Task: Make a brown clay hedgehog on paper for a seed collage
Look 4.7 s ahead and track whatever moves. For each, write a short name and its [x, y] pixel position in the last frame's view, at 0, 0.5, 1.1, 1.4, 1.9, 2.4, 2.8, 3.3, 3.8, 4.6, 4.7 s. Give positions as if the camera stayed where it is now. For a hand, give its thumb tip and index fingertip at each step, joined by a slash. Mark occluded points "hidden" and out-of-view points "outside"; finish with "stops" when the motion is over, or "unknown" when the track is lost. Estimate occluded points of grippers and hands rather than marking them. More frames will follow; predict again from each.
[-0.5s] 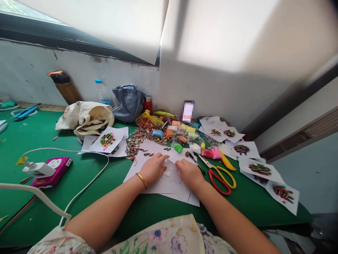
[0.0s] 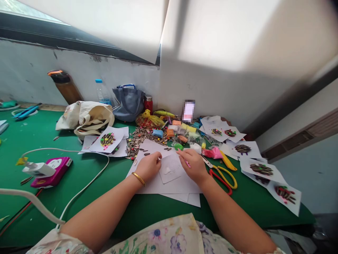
pink sculpting tool: [186, 162] [182, 168] [181, 167] [181, 169] [180, 170] [180, 170] [181, 172] [181, 173] stops
left hand: [159, 161]/[162, 159] [162, 168]/[166, 170] [161, 173]/[170, 170] [164, 172]/[172, 169] stops
right hand: [181, 157]/[175, 153] [178, 168]/[173, 166] [179, 167]/[177, 167] [179, 169]/[176, 170] [180, 170]/[177, 171] [180, 171]/[178, 172] [182, 173]/[180, 173] [181, 174]/[178, 175] [180, 174]/[178, 175] [178, 175]/[175, 175] [178, 175]/[174, 175]

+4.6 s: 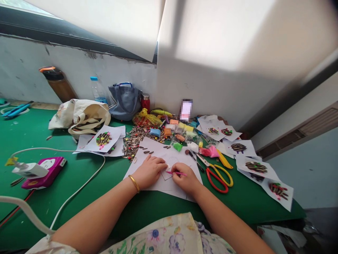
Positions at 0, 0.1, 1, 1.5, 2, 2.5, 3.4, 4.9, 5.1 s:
pink sculpting tool: [176, 173] [176, 173] [176, 172] [176, 171] [176, 171] [179, 169] [182, 165] [174, 171] [178, 164]
left hand: [161, 170]/[169, 169] [161, 170]/[169, 169] [161, 171]/[169, 169] [161, 170]/[167, 170] [161, 171]/[167, 173] [161, 171]/[167, 171] [162, 172]/[167, 162] [163, 174]/[168, 158] [163, 175]/[166, 159]
right hand: [175, 174]/[172, 174] [175, 174]/[172, 174] [175, 172]/[170, 173] [176, 172]/[172, 173] [175, 172]/[171, 172] [177, 169]/[174, 169] [179, 165]/[176, 162] [172, 171]/[167, 170] [176, 164]/[172, 162]

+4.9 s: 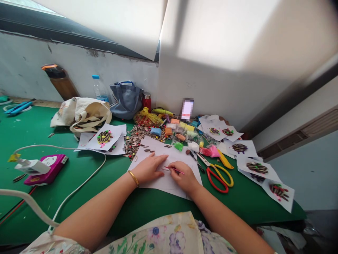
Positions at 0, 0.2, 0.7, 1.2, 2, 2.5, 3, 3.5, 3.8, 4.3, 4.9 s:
pink sculpting tool: [174, 170] [179, 163] [183, 171] [176, 161] [173, 164] [173, 163] [173, 163] [174, 164] stops
small white paper with hedgehog outline: [170, 171] [170, 171] [172, 177] stops
left hand: [163, 173]/[169, 158] [163, 174]/[166, 158] [160, 168]/[163, 158] [162, 167]/[161, 163] [161, 167]/[161, 164] [161, 167]/[162, 164] stops
right hand: [172, 170]/[167, 169] [177, 163]/[173, 161] [178, 168]/[175, 166] [172, 162]/[169, 163] [169, 163]/[165, 163] [169, 162]/[166, 163] [170, 163]/[166, 164] [171, 164]/[167, 165] stops

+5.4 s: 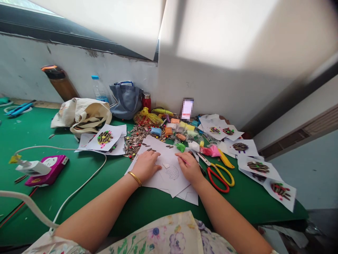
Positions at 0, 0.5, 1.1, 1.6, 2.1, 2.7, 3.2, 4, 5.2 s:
pink sculpting tool: [183, 160] [183, 159] [184, 160] [186, 166] [193, 160] [179, 164] [179, 165] [179, 166] [182, 162]
small white paper with hedgehog outline: [172, 174] [171, 173] [171, 181] [171, 177] [169, 170] [167, 170] stops
left hand: [160, 167]/[160, 157] [159, 166]/[159, 160] [158, 162]/[158, 163] [161, 155]/[161, 149] [168, 161]/[169, 158] stops
right hand: [180, 158]/[175, 155] [181, 156]/[176, 152] [179, 157]/[177, 153] [178, 159]/[180, 157] [187, 154]/[185, 151] [174, 162]/[171, 160] [174, 163]/[170, 162] [174, 163]/[171, 163] [177, 159]/[175, 158]

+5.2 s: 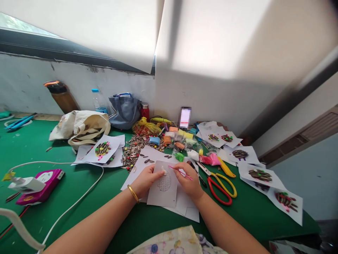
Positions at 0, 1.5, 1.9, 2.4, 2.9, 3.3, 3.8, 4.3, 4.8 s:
pink sculpting tool: [181, 173] [177, 172] [175, 177] [176, 178] [178, 176] [177, 176] [177, 177] [175, 179] [174, 182]
left hand: [167, 171]/[166, 169] [166, 170]/[164, 168] [166, 170]/[165, 168] [166, 170]/[164, 170] [166, 170]/[164, 169] [163, 166]/[164, 168] [166, 170]/[165, 170] stops
right hand: [176, 170]/[174, 169] [172, 169]/[171, 170] [170, 174]/[168, 173] [171, 175]/[169, 175] [174, 173]/[172, 173] [173, 174]/[171, 174] [171, 173]/[168, 173] [170, 175]/[167, 175] [170, 178]/[166, 176]

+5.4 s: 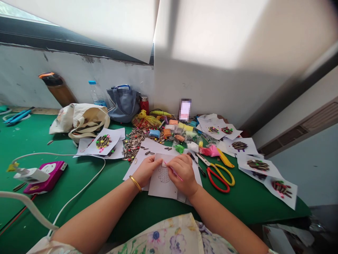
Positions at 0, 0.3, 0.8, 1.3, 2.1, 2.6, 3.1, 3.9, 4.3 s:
pink sculpting tool: [174, 172] [178, 168] [179, 165] [179, 166] [172, 173] [172, 171] [180, 166] stops
right hand: [170, 168]/[166, 167] [173, 164]/[169, 163] [174, 163]/[170, 160] [174, 163]/[170, 161] [169, 168]/[165, 166] [168, 168]/[164, 165] [174, 163]/[170, 161] stops

